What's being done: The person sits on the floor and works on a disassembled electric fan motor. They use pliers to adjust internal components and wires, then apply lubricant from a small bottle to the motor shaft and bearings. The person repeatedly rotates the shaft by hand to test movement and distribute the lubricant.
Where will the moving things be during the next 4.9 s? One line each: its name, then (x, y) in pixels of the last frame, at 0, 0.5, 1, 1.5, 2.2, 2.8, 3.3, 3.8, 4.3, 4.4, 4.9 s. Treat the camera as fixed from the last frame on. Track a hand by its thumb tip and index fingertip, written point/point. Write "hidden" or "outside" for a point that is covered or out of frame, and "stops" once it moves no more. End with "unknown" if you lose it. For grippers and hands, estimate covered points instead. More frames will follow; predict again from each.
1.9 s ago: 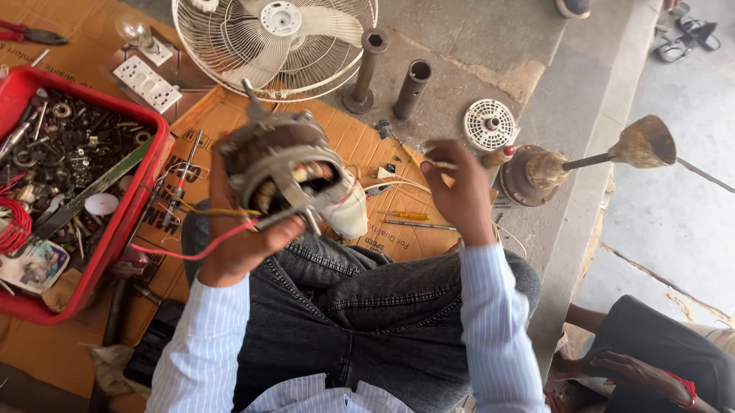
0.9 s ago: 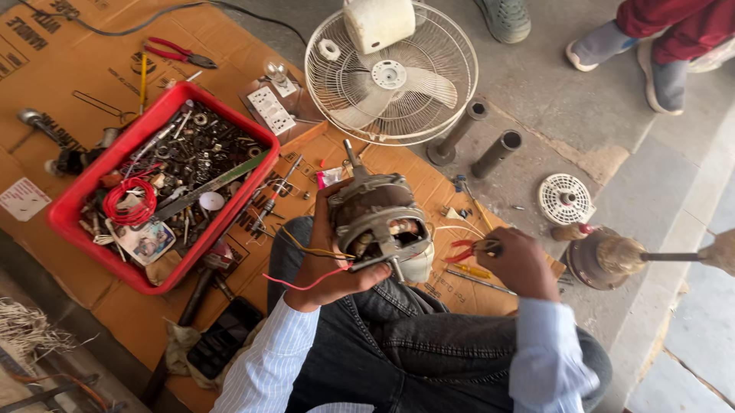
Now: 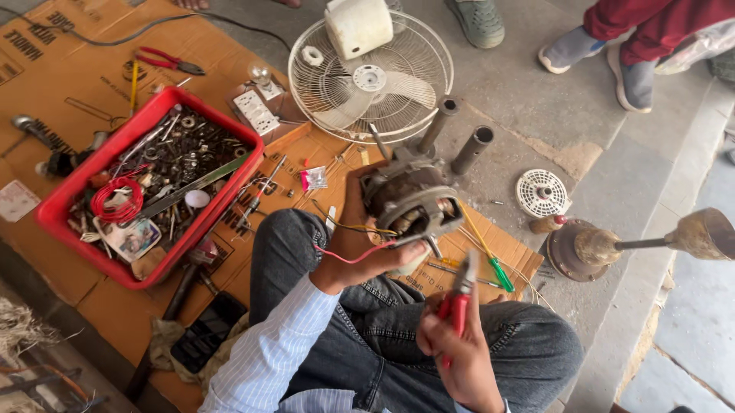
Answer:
fan motor with shaft and copper windings: (413, 201) (413, 196) (419, 212) (449, 262) (467, 279) (462, 269) (454, 265) (452, 264) stops
metal motor end cover: (400, 176) (404, 171) (405, 189) (432, 238) (450, 256) (446, 246) (438, 242) (437, 239) stops
white fan stand with blue buttons: (408, 262) (416, 261) (414, 280) hidden hidden hidden hidden hidden hidden hidden hidden
red-handled combination pliers: (462, 296) (564, 309) (479, 271) (518, 392) (519, 382) (511, 375) (507, 373) (510, 371) (515, 369) (520, 366) (516, 370)
left hand: (420, 245)/(390, 161) (424, 237)/(391, 161) (436, 258)/(403, 177) (469, 316)/(426, 223) (480, 335)/(438, 238) (475, 326)/(435, 229) (470, 318)/(431, 228) (468, 315)/(429, 227) (469, 315)/(425, 227) stops
right hand: (441, 318)/(463, 274) (463, 272)/(507, 239) (450, 283)/(494, 231) outside/(520, 403) outside (495, 410)/outside outside (503, 411)/outside (510, 408)/(532, 406) (508, 404)/(530, 404) (500, 407)/(529, 404)

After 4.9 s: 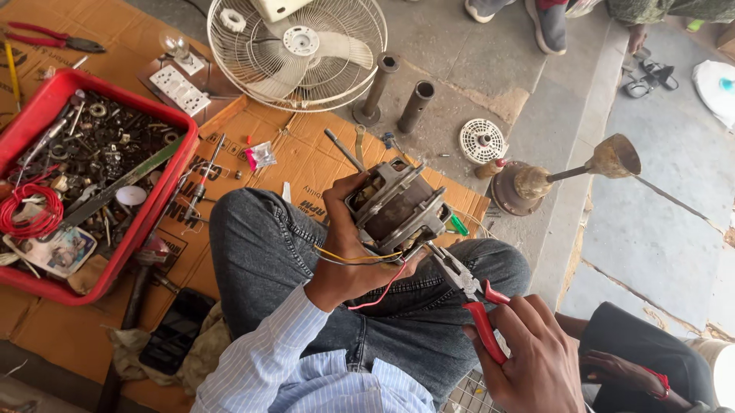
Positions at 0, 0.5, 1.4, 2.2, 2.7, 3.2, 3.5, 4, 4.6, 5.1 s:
fan motor with shaft and copper windings: (397, 206) (331, 175) (272, 155) (271, 139) (275, 142) (314, 150) (373, 139) (448, 175) (483, 196) (490, 208)
metal motor end cover: (378, 188) (312, 153) hidden (228, 137) (234, 145) (278, 144) (342, 121) (429, 142) (484, 138) (233, 36)
white fan stand with blue buttons: hidden hidden (376, 214) (361, 210) (359, 215) (413, 183) (331, 176) (388, 199) (387, 191) (298, 150)
red-handled combination pliers: (473, 293) (443, 275) (402, 181) hidden hidden (388, 169) stops
left hand: (424, 255)/(367, 177) (364, 223)/(302, 159) (276, 161)/(275, 152) (275, 155)/(284, 148) (298, 170)/(281, 147) (328, 206)/(283, 139) (370, 204)/(303, 112) (413, 217)/(414, 136) (433, 230)/(450, 108) (226, 83)/(152, 15)
right hand: (465, 328)/(488, 318) (442, 314)/(458, 297) (409, 194)/(419, 195) (271, 174)/(267, 89) (275, 174)/(250, 111) (331, 207)/(327, 116) (379, 177)/(413, 98) (438, 220)/(477, 146) (464, 232)/(493, 176) (520, 231)/(500, 183)

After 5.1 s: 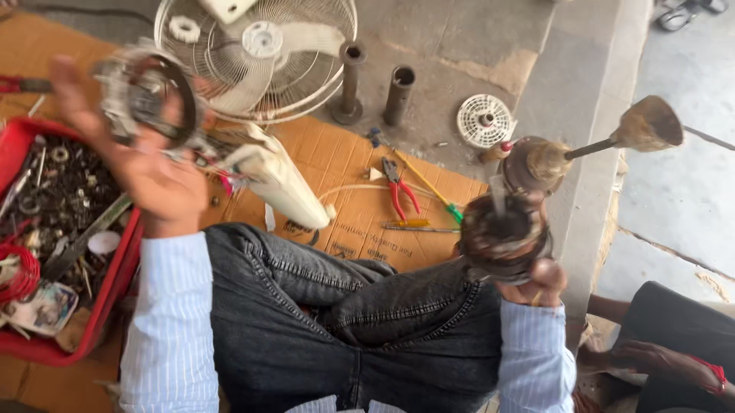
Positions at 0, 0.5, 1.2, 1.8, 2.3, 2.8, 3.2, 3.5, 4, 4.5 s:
fan motor with shaft and copper windings: (503, 235) (543, 237) (394, 243) (349, 245) (304, 219) (313, 223) (314, 222) (313, 224) (306, 234) (308, 227)
metal motor end cover: (147, 98) (225, 151) (237, 136) stops
white fan stand with blue buttons: (281, 181) (345, 213) (340, 193) stops
left hand: (168, 140)/(72, 77) (204, 151)/(225, 139) (378, 285)/(376, 218) (348, 288)/(346, 231) (321, 245)/(295, 208) (320, 241)/(314, 214) (318, 239)/(311, 213) (320, 241)/(312, 210) (321, 250)/(308, 219) (328, 257)/(312, 223)
right hand: (540, 267)/(515, 201) (592, 265)/(553, 214) (409, 270)/(419, 220) (351, 279)/(371, 220) (545, 285)/(556, 281) (531, 276)/(534, 265) (542, 283)/(524, 273) (526, 280)/(522, 274) (517, 283)/(517, 275) (516, 275)/(520, 270)

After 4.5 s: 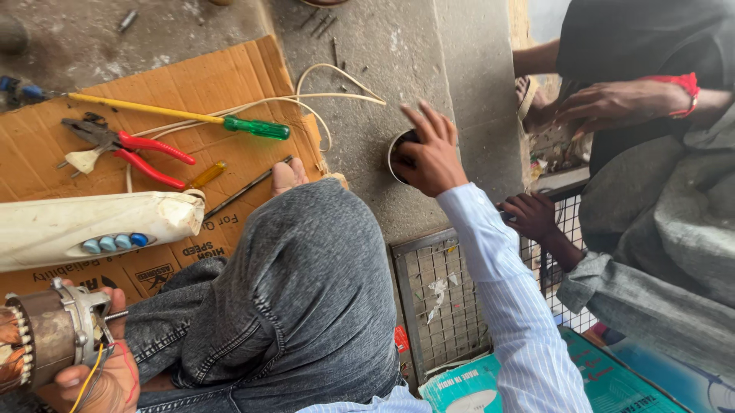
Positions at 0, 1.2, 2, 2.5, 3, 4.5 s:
fan motor with shaft and copper windings: (48, 336) (51, 398) (50, 377) (55, 378) (69, 371) (100, 357)
left hand: (106, 362)/(70, 303) (169, 379)/(78, 306) (165, 337)/(79, 290) (174, 343)/(86, 295) (173, 334)/(71, 290) (204, 337)/(57, 335)
right hand: (400, 165)/(402, 159) outside outside outside outside (97, 393)/(68, 386)

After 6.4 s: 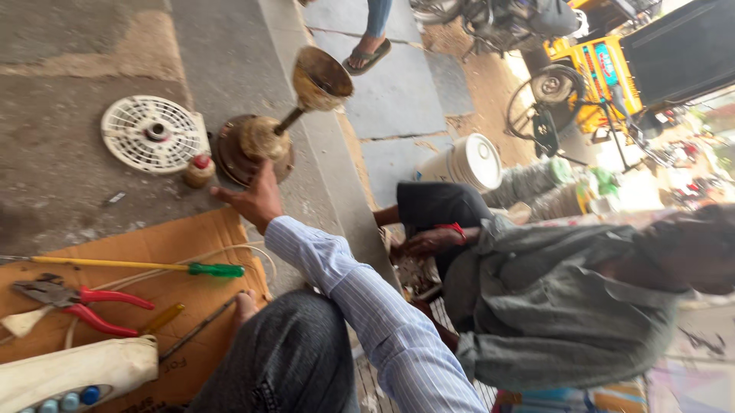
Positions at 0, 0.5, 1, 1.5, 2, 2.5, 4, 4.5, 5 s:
small oil bottle with red cap: (199, 172) (215, 180) (213, 197) outside outside outside outside outside outside
right hand: (214, 191)/(255, 162) (214, 199)/(230, 166) (232, 193)/(236, 159) (22, 366)/outside outside outside outside (50, 381)/outside outside

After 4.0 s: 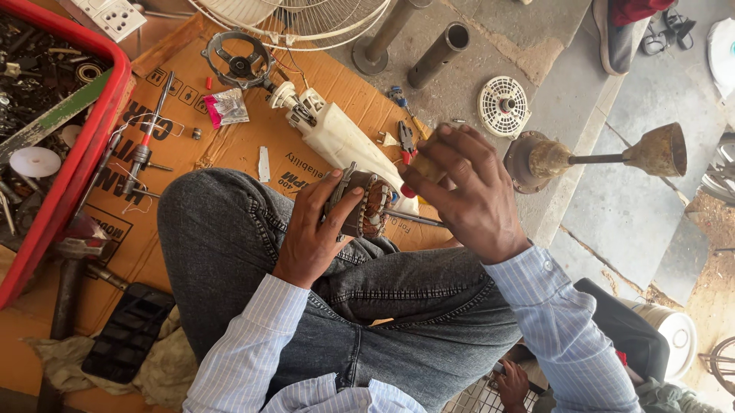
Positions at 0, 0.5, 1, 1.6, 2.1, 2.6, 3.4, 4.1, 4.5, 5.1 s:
fan motor with shaft and copper windings: (362, 204) (359, 205) (337, 192) (337, 199) (341, 201) (319, 201) (306, 205) (342, 176) (462, 216) (563, 247)
metal motor end cover: (239, 60) (239, 60) (239, 60) (239, 60) (239, 60) (239, 60) (239, 60) (239, 60) (239, 60) (240, 80)
small oil bottle with red cap: (427, 172) (435, 161) (435, 196) (402, 168) (401, 172) (436, 150) (437, 128) (472, 117) stops
left hand: (362, 229)/(358, 191) (360, 233)/(355, 190) (359, 220)/(312, 167) (357, 220)/(328, 182) (361, 224)/(329, 185) (341, 226)/(323, 186) (353, 194)/(337, 167) (333, 203)/(344, 175) (478, 276)/(434, 181) (211, 51)/(200, 74)
right hand: (425, 182)/(406, 171) (444, 176)/(417, 159) (422, 209)/(429, 179) (402, 181)/(380, 163) (396, 181)/(376, 167) (420, 170)/(430, 139) (426, 130)/(443, 116) (389, 205)/(406, 150) (458, 274)/(495, 180) (591, 291)/(557, 213)

